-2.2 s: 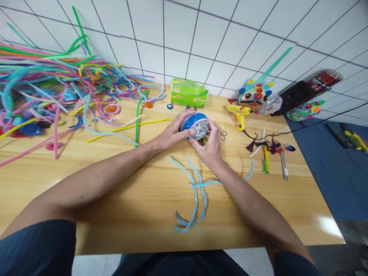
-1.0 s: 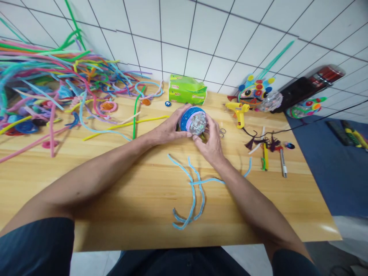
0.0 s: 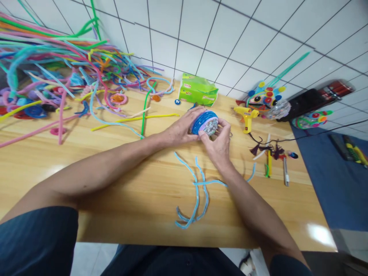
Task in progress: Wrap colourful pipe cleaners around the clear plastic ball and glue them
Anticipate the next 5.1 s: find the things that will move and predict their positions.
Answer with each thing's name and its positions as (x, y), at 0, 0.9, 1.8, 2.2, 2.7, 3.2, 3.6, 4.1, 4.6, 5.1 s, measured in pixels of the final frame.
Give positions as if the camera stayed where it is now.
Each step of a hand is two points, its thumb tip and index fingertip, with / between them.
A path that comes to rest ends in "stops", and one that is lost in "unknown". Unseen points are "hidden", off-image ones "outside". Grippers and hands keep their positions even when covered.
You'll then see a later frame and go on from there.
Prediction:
clear plastic ball wrapped in blue and purple pipe cleaners: (205, 123) (204, 122) (203, 123) (202, 121) (203, 122) (203, 122) (203, 122) (204, 123) (204, 122) (203, 115)
left hand: (202, 140)/(209, 110) (203, 142)/(210, 110) (203, 141)/(201, 106) (202, 139)/(199, 106) (203, 143)/(200, 105) (203, 138)/(205, 106) (202, 138)/(203, 107) (203, 136)/(205, 107) (204, 137)/(205, 108) (204, 126)/(199, 101)
right hand: (199, 132)/(216, 120) (204, 130)/(216, 119) (204, 132)/(214, 116) (205, 132)/(212, 116) (213, 129)/(215, 119) (212, 129)/(212, 119) (209, 130)/(213, 119) (199, 131)/(213, 116) (200, 131)/(212, 116) (214, 128)/(216, 113)

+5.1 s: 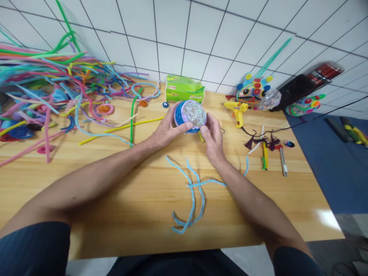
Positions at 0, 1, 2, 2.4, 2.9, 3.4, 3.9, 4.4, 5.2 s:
clear plastic ball wrapped in blue and purple pipe cleaners: (190, 116) (190, 118) (191, 123) (191, 127) (191, 127) (193, 127) (192, 126) (195, 127) (196, 127)
left hand: (191, 127)/(185, 102) (191, 131)/(186, 107) (193, 140)/(187, 107) (196, 142)/(194, 113) (195, 143)/(194, 113) (195, 145)/(193, 113) (194, 143)/(197, 115) (196, 144)/(199, 118) (196, 146)/(200, 118)
right hand: (201, 127)/(204, 112) (196, 131)/(201, 111) (190, 138)/(201, 111) (190, 137)/(192, 115) (185, 138)/(186, 117) (193, 136)/(198, 112) (189, 137)/(196, 111) (190, 129)/(197, 113) (189, 129)/(199, 115)

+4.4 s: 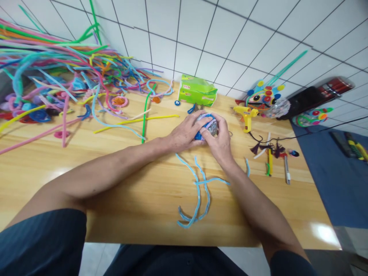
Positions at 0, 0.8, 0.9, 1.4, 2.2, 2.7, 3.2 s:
left hand: (205, 144)/(211, 119) (205, 146)/(213, 119) (205, 145)/(213, 119) (204, 144)/(210, 116) (203, 138)/(206, 109) (201, 141)/(207, 108) (201, 125)/(207, 110)
right hand: (201, 129)/(209, 114) (200, 129)/(211, 116) (199, 131)/(211, 116) (204, 126)/(209, 113) (214, 112)/(206, 108) (220, 115)/(211, 110) (213, 118)/(208, 109)

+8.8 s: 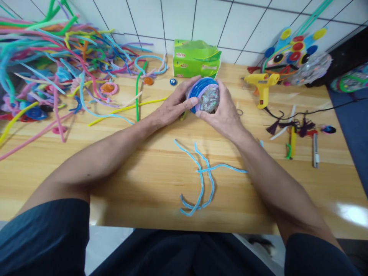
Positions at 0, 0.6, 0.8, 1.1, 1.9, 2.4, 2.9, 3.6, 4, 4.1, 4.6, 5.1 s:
left hand: (194, 105)/(200, 80) (193, 103)/(200, 79) (194, 101)/(198, 81) (195, 100)/(199, 83) (194, 97)/(202, 83) (193, 97)/(197, 83) (195, 95)/(202, 84) (196, 96)/(202, 84) (197, 95)/(201, 85) (197, 95)/(201, 85) (194, 92)/(200, 82) (197, 97)/(200, 81)

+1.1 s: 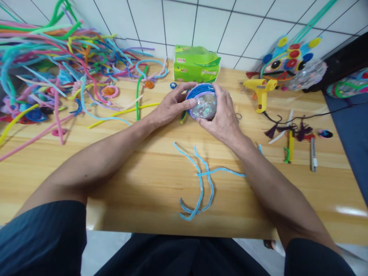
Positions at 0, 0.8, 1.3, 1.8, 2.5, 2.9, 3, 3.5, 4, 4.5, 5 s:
left hand: (195, 105)/(199, 88) (195, 102)/(202, 89) (193, 102)/(198, 88) (195, 100)/(202, 89) (196, 101)/(203, 89) (197, 100)/(201, 90) (197, 100)/(201, 90) (195, 97)/(200, 88) (198, 102)/(200, 86) (198, 98)/(202, 87) (197, 96)/(201, 90)

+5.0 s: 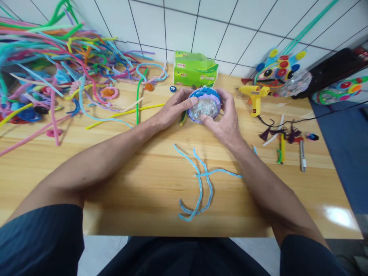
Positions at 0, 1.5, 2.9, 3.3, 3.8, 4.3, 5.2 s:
clear plastic ball wrapped in blue and purple pipe cleaners: (204, 105) (201, 106) (203, 112) (201, 111) (199, 105) stops
left hand: (197, 100)/(200, 94) (194, 102)/(200, 88) (164, 66)/(158, 78) (197, 112)/(203, 97) (201, 123)/(196, 90) stops
right hand: (197, 119)/(212, 91) (196, 119)/(210, 87) (269, 68)/(258, 79) (212, 115)/(215, 106) (198, 123)/(213, 95) (199, 120)/(212, 97) (204, 117)/(213, 97)

